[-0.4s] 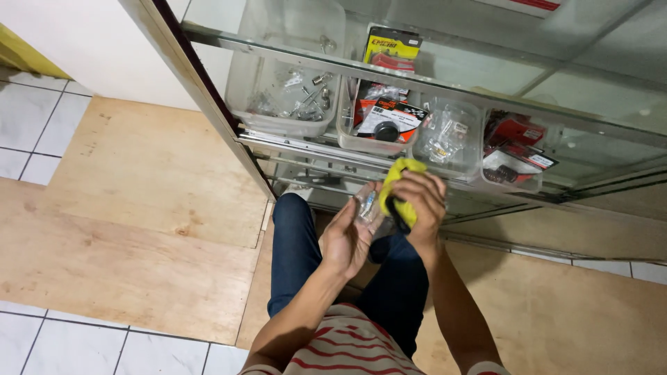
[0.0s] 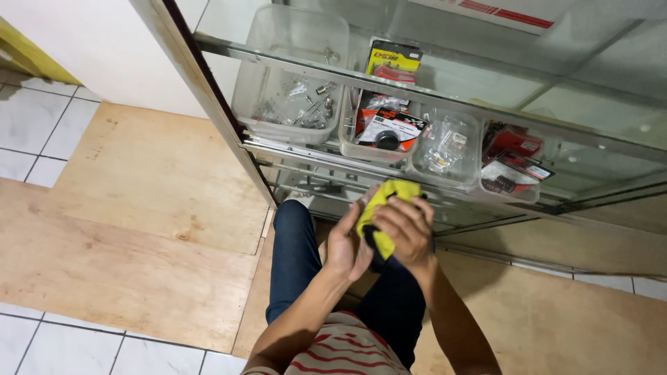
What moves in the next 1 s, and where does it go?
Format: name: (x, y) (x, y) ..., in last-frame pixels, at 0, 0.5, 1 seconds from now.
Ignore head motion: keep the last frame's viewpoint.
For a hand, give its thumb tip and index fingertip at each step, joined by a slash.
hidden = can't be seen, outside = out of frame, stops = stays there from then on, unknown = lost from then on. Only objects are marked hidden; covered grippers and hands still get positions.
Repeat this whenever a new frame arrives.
yellow and black cloth: (386, 214) (376, 227) (405, 224)
left hand: (353, 205)/(378, 190) (340, 207)/(378, 200) (359, 221)/(372, 209)
right hand: (371, 228)/(371, 220) (363, 235)/(356, 229) (403, 226)/(407, 215)

